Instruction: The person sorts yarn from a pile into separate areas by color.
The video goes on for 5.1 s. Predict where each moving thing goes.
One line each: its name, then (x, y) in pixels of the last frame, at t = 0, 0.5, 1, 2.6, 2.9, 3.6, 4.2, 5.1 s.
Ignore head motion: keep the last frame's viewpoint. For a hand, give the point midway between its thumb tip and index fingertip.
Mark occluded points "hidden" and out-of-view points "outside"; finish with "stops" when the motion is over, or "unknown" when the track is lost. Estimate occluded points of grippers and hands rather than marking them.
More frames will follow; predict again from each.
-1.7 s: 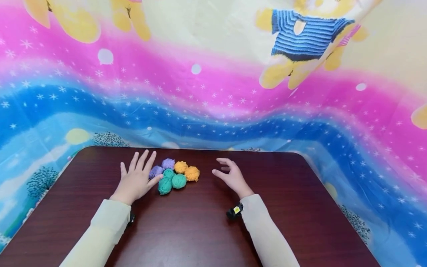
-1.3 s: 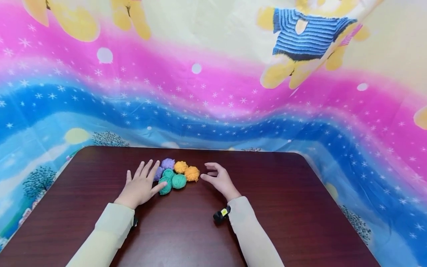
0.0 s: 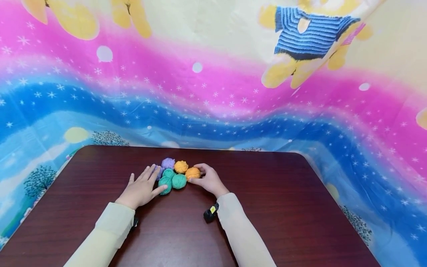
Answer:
larger orange yarn ball: (193, 174) (196, 173) (203, 171) (245, 163) (252, 166) (253, 170) stops
right hand: (193, 173) (197, 172) (206, 169) (249, 163) (256, 165) (257, 169) (261, 168) (246, 155)

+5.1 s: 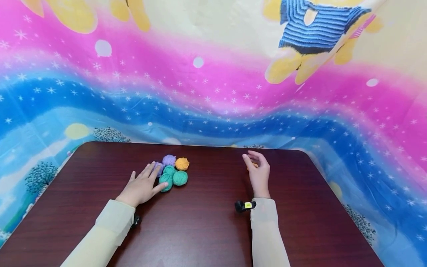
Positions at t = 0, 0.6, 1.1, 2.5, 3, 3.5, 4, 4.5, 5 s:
smaller orange yarn ball: (181, 164) (181, 164) (181, 164) (182, 163) (183, 163) (184, 162) (186, 161) (191, 158) (203, 157)
right hand: (248, 153) (220, 156) (203, 158) (183, 163) (184, 163) (186, 162) (188, 162) (194, 159) (207, 158)

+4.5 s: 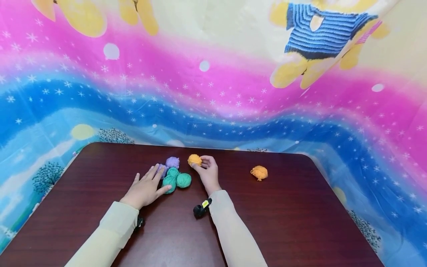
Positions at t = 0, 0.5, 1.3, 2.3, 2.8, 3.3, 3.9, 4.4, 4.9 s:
smaller orange yarn ball: (195, 160) (207, 159) (230, 160) (247, 169) stops
right hand: (198, 161) (210, 160) (234, 161) (251, 168) (252, 171) (255, 172) (242, 163) (216, 163) (197, 172)

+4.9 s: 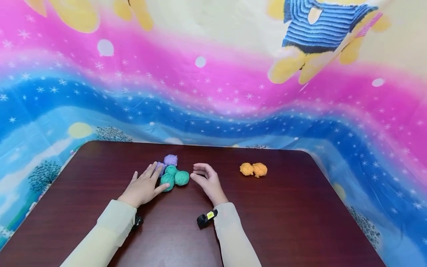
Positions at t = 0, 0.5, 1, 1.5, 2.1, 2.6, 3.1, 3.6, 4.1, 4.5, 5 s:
round green yarn ball: (182, 178) (182, 178) (182, 178) (182, 178) (183, 178) (185, 175) (192, 169) (201, 164) (212, 162) (217, 162) (216, 163)
right hand: (195, 170) (188, 175) (183, 177) (182, 178) (183, 178) (186, 175) (194, 169) (204, 163) (215, 162) (220, 161) (219, 163)

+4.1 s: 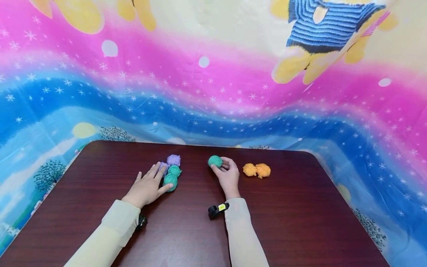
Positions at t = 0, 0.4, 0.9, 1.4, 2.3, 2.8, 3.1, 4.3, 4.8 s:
right hand: (218, 162) (222, 162) (222, 163) (223, 163) (224, 162) (219, 163) (216, 163) (177, 178) (173, 182)

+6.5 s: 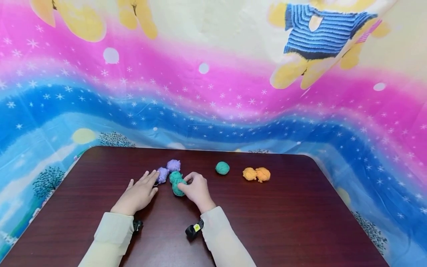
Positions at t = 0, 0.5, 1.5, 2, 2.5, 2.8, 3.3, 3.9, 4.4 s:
pair of green yarn balls: (177, 184) (185, 175) (206, 168) (209, 170) stops
right hand: (184, 185) (190, 175) (211, 169) (213, 170) (215, 171) (215, 169) (204, 168) (186, 171) (181, 166)

